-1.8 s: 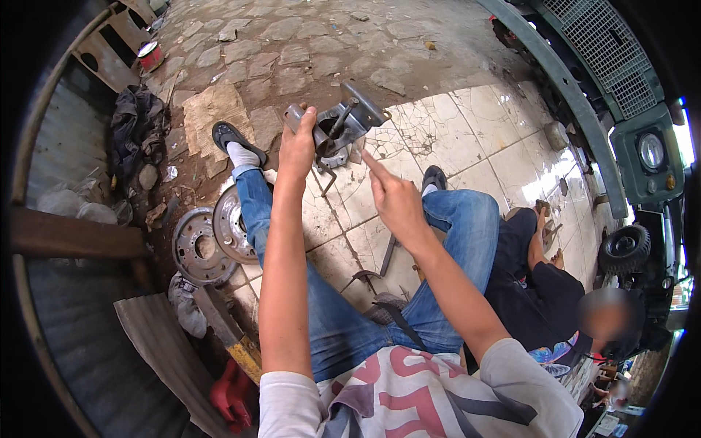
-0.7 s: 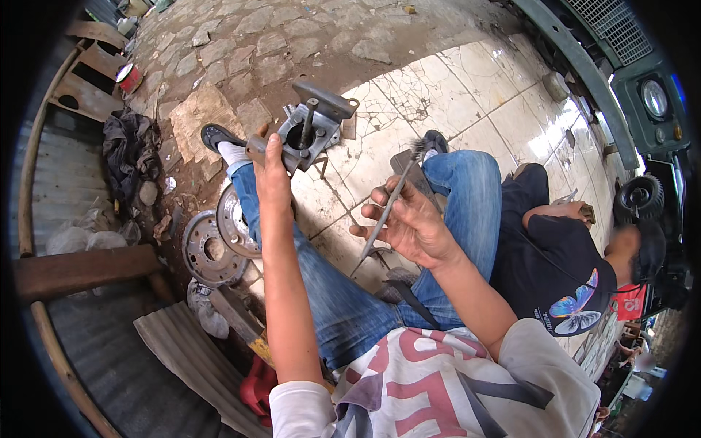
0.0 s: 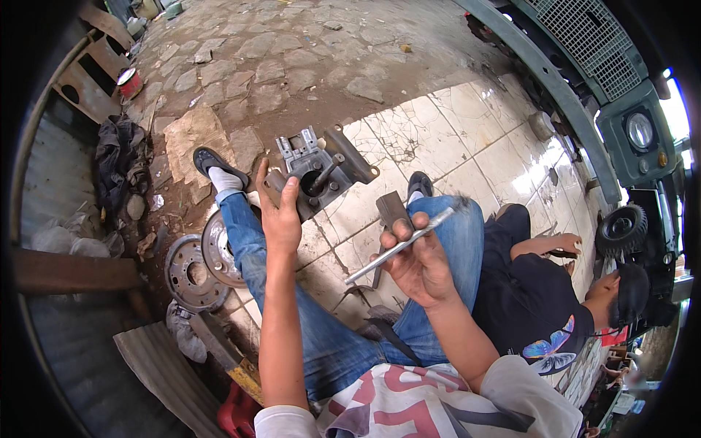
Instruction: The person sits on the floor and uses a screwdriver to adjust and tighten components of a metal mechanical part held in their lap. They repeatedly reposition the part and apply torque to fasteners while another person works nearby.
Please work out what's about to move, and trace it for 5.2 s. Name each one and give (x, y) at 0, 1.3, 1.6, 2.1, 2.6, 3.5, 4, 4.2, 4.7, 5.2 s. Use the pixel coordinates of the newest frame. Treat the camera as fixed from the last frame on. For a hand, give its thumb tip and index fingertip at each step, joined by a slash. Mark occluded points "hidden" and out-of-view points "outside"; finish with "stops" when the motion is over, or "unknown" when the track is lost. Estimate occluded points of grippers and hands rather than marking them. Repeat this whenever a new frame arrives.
grey metal mechanical assembly: (320, 171) (313, 176) (312, 177) (308, 177) (305, 175) (328, 159) stops
thin metal-handled wire brush: (405, 243) (378, 137) (378, 136) (369, 136) (367, 142) (401, 136) (389, 130) (378, 130) (369, 131) (367, 123)
left hand: (290, 179)/(266, 162) (285, 182)/(276, 165) (285, 184)/(278, 166) (276, 183)/(276, 169) (279, 178)/(282, 163) (306, 143)/(291, 151) (305, 140)/(281, 152) (310, 141)/(282, 149) (310, 149)/(293, 152) (316, 147)/(289, 146)
right hand: (416, 240)/(412, 223) (376, 136)/(383, 131) (373, 132)/(381, 124) (359, 141)/(361, 128) (357, 146)/(356, 137) (402, 135)/(401, 128) (382, 134)/(381, 124) (377, 132)/(374, 124) (361, 138)/(361, 127) (361, 131)/(361, 117)

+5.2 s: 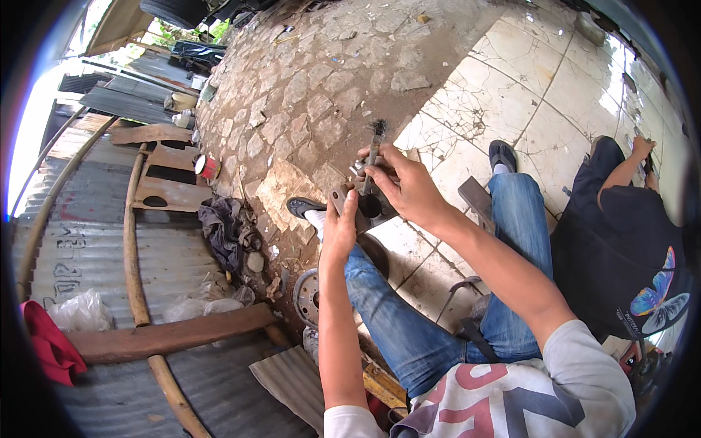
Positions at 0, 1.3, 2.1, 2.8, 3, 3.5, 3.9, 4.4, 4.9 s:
grey metal mechanical assembly: (368, 199) (349, 187) (356, 191) (356, 190) (356, 187) stops
thin metal-handled wire brush: (372, 157) (373, 195) (369, 195) (365, 189) (371, 190) stops
left hand: (350, 190)/(339, 189) (314, 178)/(309, 184) (323, 185)/(317, 189) (323, 182)/(319, 183) (324, 177)/(320, 180) (330, 169)/(321, 173) (322, 168)/(318, 172) (326, 177)/(319, 179) (326, 167)/(320, 173)
right hand: (369, 168)/(366, 153) (395, 212)/(379, 191) (392, 210)/(371, 188) (379, 207)/(367, 187) (387, 208)/(375, 189) (390, 202)/(372, 180) (390, 205)/(369, 183) (394, 203)/(370, 180) (398, 206)/(375, 179)

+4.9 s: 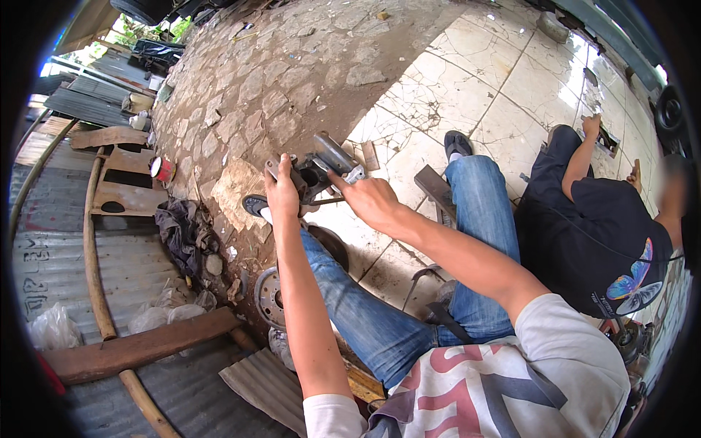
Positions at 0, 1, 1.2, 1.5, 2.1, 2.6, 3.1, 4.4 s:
thin metal-handled wire brush: (332, 175) (335, 177) (332, 179) (332, 182) (333, 189) (334, 192) (334, 189) (332, 181)
left hand: (282, 156)/(276, 163) (290, 164)/(281, 170) (292, 165)/(283, 172) (289, 160)/(276, 169) (280, 158)/(270, 170) (270, 164)/(268, 171) (285, 170)/(282, 172) (290, 173)/(286, 173)
right hand: (355, 193)/(332, 167) (339, 186)/(341, 181) (340, 191)/(345, 183) (344, 194)/(347, 181) (345, 202)/(352, 195) (349, 213)/(336, 192) (349, 207)/(339, 191) (342, 196)/(334, 181)

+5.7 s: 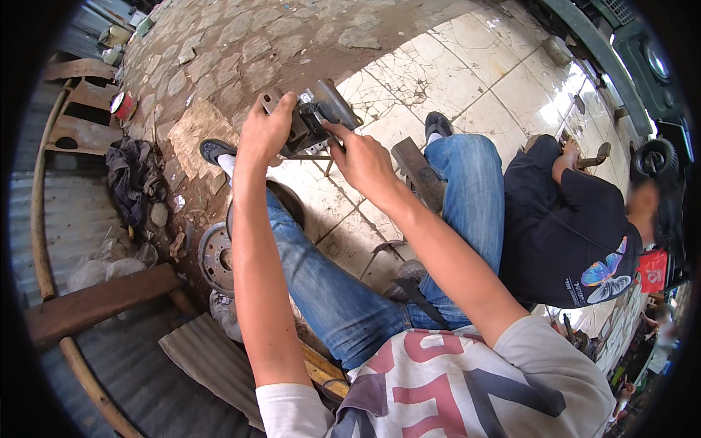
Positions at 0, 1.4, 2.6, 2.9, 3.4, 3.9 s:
thin metal-handled wire brush: (331, 131) (326, 141) (341, 146) (334, 125) (333, 128) (325, 121)
left hand: (290, 94)/(272, 103) (278, 96)/(266, 107) (286, 84)/(271, 97) (295, 79)/(275, 97) (290, 76)/(270, 91) (285, 79)/(267, 95)
right hand: (333, 144)/(329, 127) (334, 158)/(329, 141) (347, 156)/(340, 142) (338, 135)/(332, 122) (340, 141)/(337, 127) (335, 137)/(327, 122)

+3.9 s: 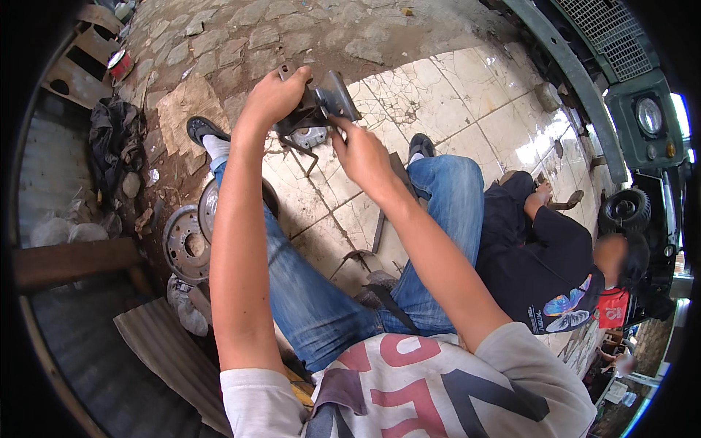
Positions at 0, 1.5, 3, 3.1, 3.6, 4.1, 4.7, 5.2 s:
grey metal mechanical assembly: (317, 105) (318, 111) (344, 148) (346, 151) (333, 136) (338, 136) (327, 136) (325, 139)
thin metal-handled wire brush: (331, 118) (332, 135) (352, 181) (357, 191) (348, 169) (353, 164) (350, 168) (351, 173)
left hand: (305, 68)/(279, 80) (308, 74)/(289, 89) (325, 141)/(305, 139) (326, 150)/(306, 145) (313, 107)/(291, 113) (330, 99)/(303, 106) (307, 105)/(293, 116) (283, 113)/(299, 128)
right hand: (337, 136)/(332, 120) (338, 157)/(335, 136) (357, 208)/(359, 177) (362, 217)/(360, 190) (351, 192)/(351, 166) (355, 188)/(356, 162) (354, 189)/(352, 162) (355, 194)/(354, 166)

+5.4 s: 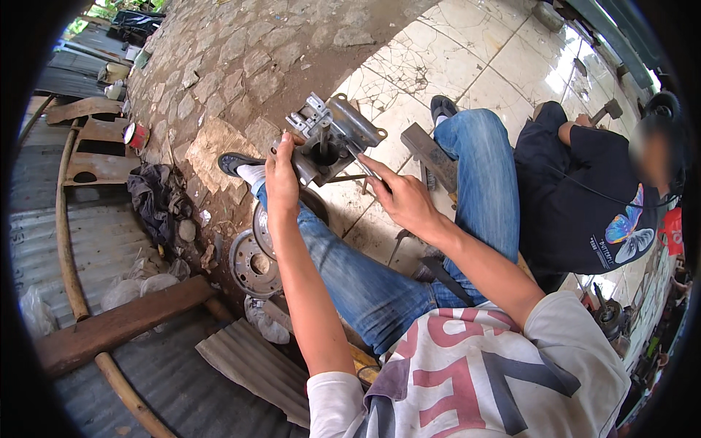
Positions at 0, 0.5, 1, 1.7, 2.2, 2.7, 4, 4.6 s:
grey metal mechanical assembly: (328, 138) (337, 139) (336, 142) (338, 141) (342, 142) (347, 144) (345, 153) (339, 150)
thin metal-handled wire brush: (365, 164) (371, 170) (371, 176) (378, 175) (389, 179) (368, 159) (374, 174) (377, 181)
left hand: (283, 135)/(301, 142) (305, 132)/(314, 125) (309, 133)/(321, 133) (312, 122)/(323, 124) (317, 125)/(327, 125) (325, 129)/(333, 134) (320, 139)/(330, 139) (318, 138)/(317, 136)
right hand: (373, 182)/(365, 157) (379, 183)/(369, 161) (379, 190)/(370, 166) (387, 180)/(377, 161) (398, 191)/(385, 170) (384, 174)/(373, 155) (388, 187)/(375, 169) (380, 190)/(376, 167)

